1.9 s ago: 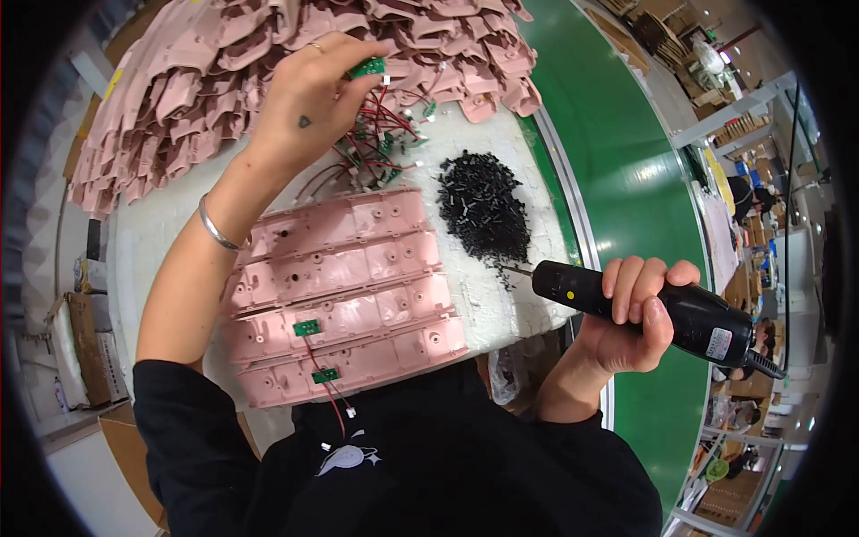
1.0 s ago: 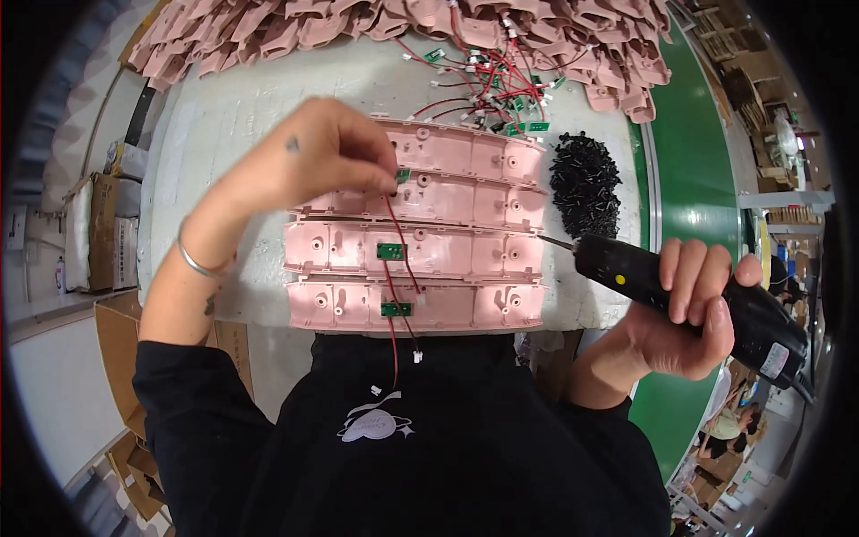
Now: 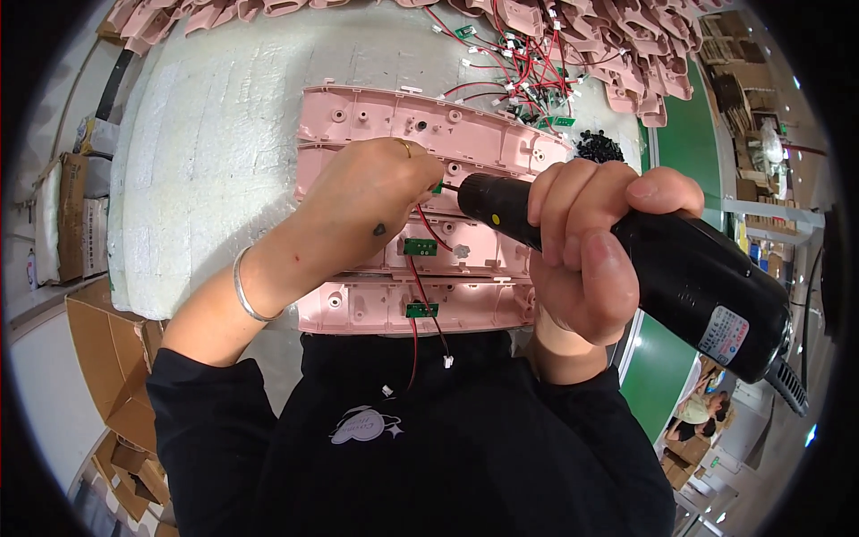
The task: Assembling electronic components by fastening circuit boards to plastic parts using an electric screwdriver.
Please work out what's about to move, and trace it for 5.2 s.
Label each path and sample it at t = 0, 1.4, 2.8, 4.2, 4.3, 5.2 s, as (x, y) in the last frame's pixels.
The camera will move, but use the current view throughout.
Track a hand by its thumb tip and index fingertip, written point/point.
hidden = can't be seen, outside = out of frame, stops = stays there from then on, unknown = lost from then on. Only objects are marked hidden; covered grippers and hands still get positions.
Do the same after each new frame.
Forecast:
black electric screwdriver: (638, 262) (706, 280) (716, 376) (574, 214) (569, 210) (591, 274)
left hand: (424, 194)/(422, 183) (422, 170)/(429, 155) (594, 275)/(598, 258) (399, 180)/(395, 177) (400, 180)/(397, 176) (417, 195)/(410, 184)
right hand: (594, 246)/(648, 173) (692, 253)/(705, 238) (729, 420)/(756, 403) (492, 191)/(551, 125) (486, 188)/(544, 122) (651, 387)/(765, 279)

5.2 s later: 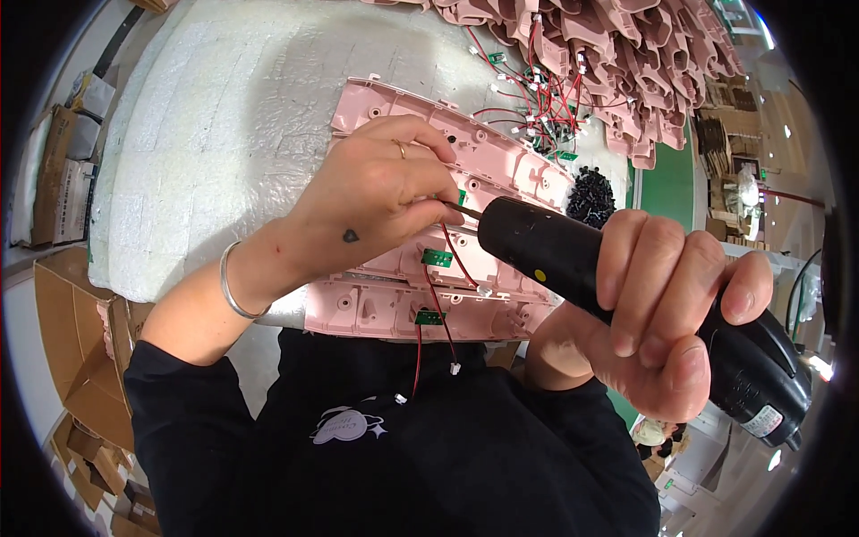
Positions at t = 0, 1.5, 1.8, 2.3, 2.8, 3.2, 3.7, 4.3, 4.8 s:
black electric screwdriver: (644, 293) (651, 259) (693, 306) (678, 317) (684, 329) (697, 347) (700, 355) stops
left hand: (447, 207)/(443, 196) (434, 214)/(453, 177) (413, 210)/(438, 173) (435, 202)/(459, 175) (558, 247)/(572, 228) (596, 271)/(600, 258) (609, 277)/(613, 262) (595, 278)/(602, 263) (570, 140)/(576, 143)
right hand: (678, 367)/(748, 299) (661, 264)/(696, 198) (699, 290)/(716, 272) (674, 294)/(685, 284) (690, 321)/(705, 305) (708, 349)/(727, 334) (714, 372)/(733, 357) stops

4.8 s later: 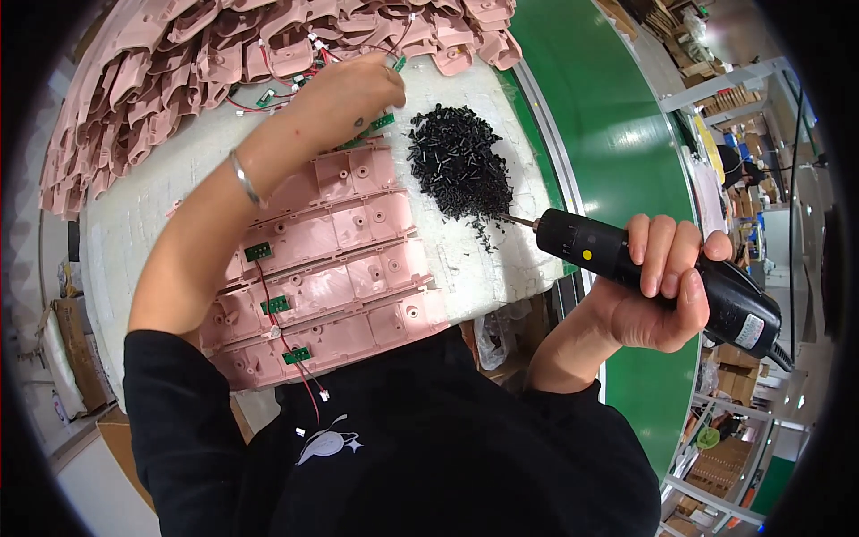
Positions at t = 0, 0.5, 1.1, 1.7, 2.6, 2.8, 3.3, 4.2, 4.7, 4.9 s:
black electric screwdriver: (654, 273) (657, 271) (476, 197) (266, 137) (222, 163) (219, 142) (568, 199) (606, 274) (586, 327) (558, 351)
green circuit board with red wire: hidden (368, 33) (237, 187) (258, 199) (257, 200) (259, 197) (249, 200) stops
left hand: (379, 106)/(391, 103) (361, 36)/(368, 23) (237, 196)/(235, 191) (263, 208)/(254, 204) (255, 207)/(257, 200) (259, 207)/(255, 203) (251, 206)/(244, 198) (376, 231)/(381, 200) (394, 243)/(395, 226) (380, 248)/(384, 225)
right hand: (691, 286)/(718, 248) (688, 280)/(712, 238) (513, 183)/(516, 83) (223, 136)/(256, 61) (195, 187)/(194, 147) (196, 163)/(189, 116) (524, 178)/(544, 140) (635, 271)/(671, 206) (670, 414)/(735, 346) (631, 464)/(706, 409)

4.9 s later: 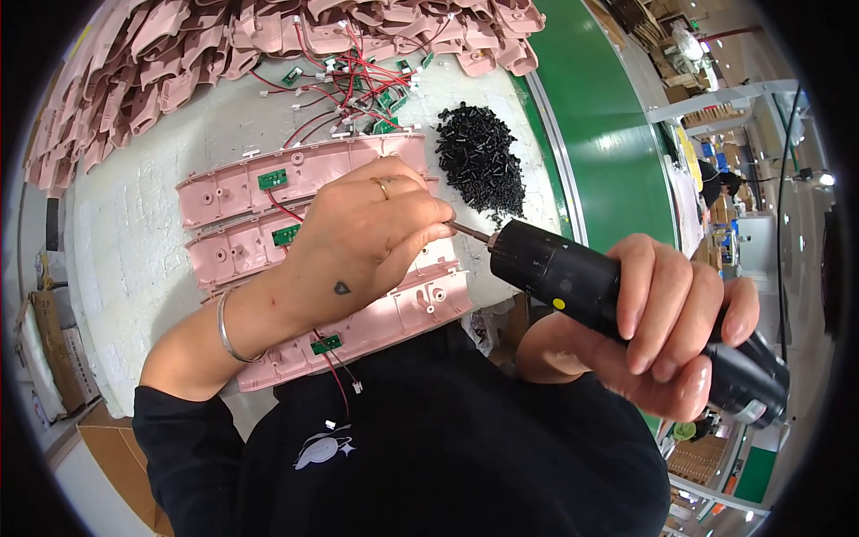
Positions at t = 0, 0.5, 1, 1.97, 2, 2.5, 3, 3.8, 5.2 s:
black electric screwdriver: (638, 309) (402, 169) (301, 86) (235, 101) (229, 109) (205, 145) (229, 136) (242, 137) (570, 189)
left hand: (434, 233)/(446, 211) (243, 178)/(237, 162) (269, 190)/(260, 182) (261, 194)/(257, 176) (262, 193)/(257, 172) (267, 189)/(246, 160) (271, 194)/(261, 143) (294, 220)/(277, 171) (299, 389)/(304, 337)
right hand: (697, 378)/(735, 333) (451, 163)/(437, 19) (250, 96)/(262, 31) (228, 74)/outside (231, 75)/outside (245, 132)/(145, 8) (240, 108)/(200, 13) (205, 163)/(211, 112) (553, 175)/(563, 169)

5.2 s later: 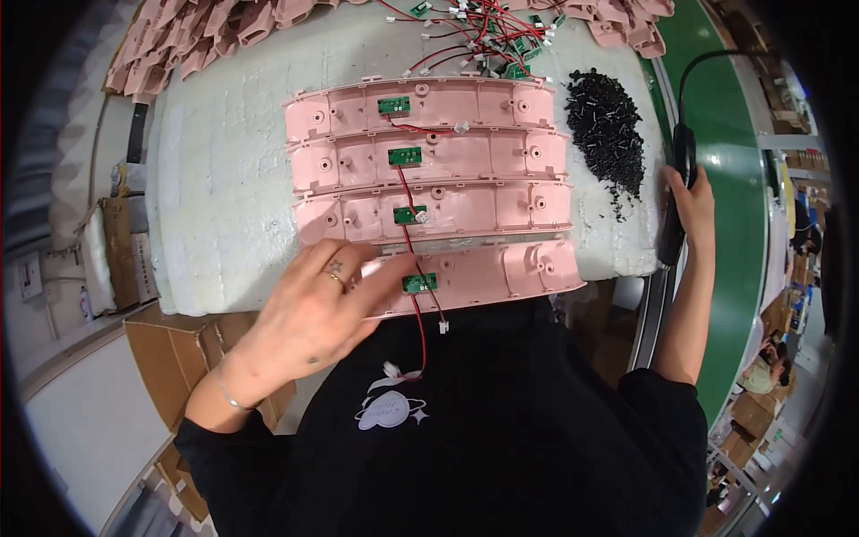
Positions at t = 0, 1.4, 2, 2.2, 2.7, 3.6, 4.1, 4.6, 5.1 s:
black electric screwdriver: (680, 188) (661, 144) (655, 131) (667, 175) (679, 165) (677, 164) (676, 167) (675, 161) (672, 155)
long pink plastic housing half: (463, 275) (442, 82) (365, 19) (202, 48) (164, 185) (155, 192) stops
long pink plastic housing half: (435, 211) (435, 211) (435, 211) (435, 211) (435, 211) (480, 361) (449, 177) (429, 167) (180, 185)
long pink plastic housing half: (429, 156) (429, 156) (429, 156) (429, 156) (429, 156) (429, 156) (429, 156) (435, 184) (198, 184)
long pink plastic housing half: (421, 106) (436, 104) (306, 60) (230, 50) (176, 218) (171, 190) (171, 190) (171, 190) hidden
left hand: (375, 316)/(398, 261) (367, 112)/(404, 59) (317, 73)/outside (210, 131)/(173, 48) (178, 178)/(156, 177) (344, 354)/(374, 294) (373, 182)/(368, 160) (442, 201)/(452, 124) (209, 185)/(158, 162)
right hand: (668, 169)/(677, 165) (631, 149)/(655, 147) (635, 150)/(640, 137) (653, 177)/(663, 162) (665, 166)/(682, 153) (663, 162)/(682, 149) stops

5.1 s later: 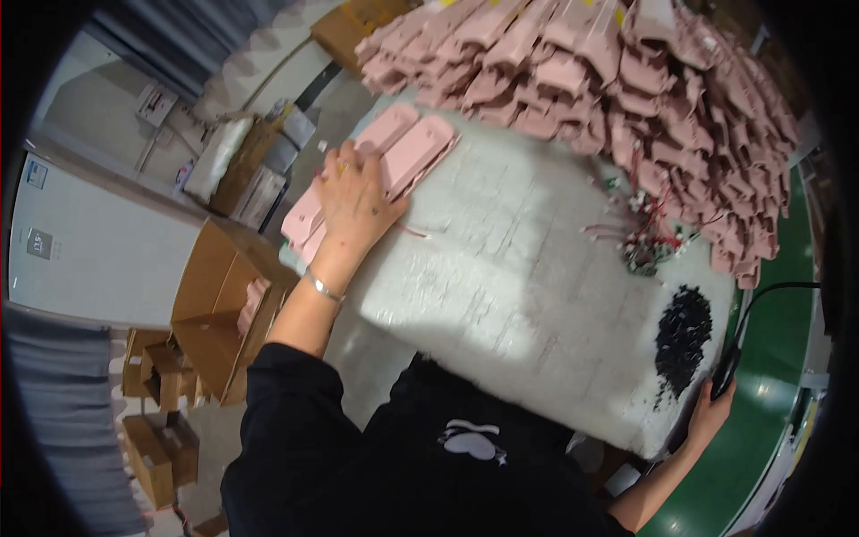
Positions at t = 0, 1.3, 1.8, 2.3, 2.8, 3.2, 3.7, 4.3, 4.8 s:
long pink plastic housing half: hidden (647, 31) outside (482, 284) (524, 325) (485, 318) (510, 337) (518, 364) (522, 366)
long pink plastic housing half: hidden (731, 71) (669, 76) outside (600, 308) (542, 330) (555, 312) (546, 324) (547, 331)
long pink plastic housing half: hidden hidden hidden outside (607, 305) (577, 302) (579, 278) (564, 286) (563, 295)
left hand: (399, 204)/(375, 154) (685, 34)/outside outside (486, 320)/(502, 234) (523, 314)/(508, 267) (477, 318)/(477, 274) (475, 373)/(474, 345) (547, 408)/(571, 339) (538, 419)/(582, 356)
right hand: (711, 381)/(732, 373) (764, 85)/(748, 52) (699, 49)/(688, 41) unknown

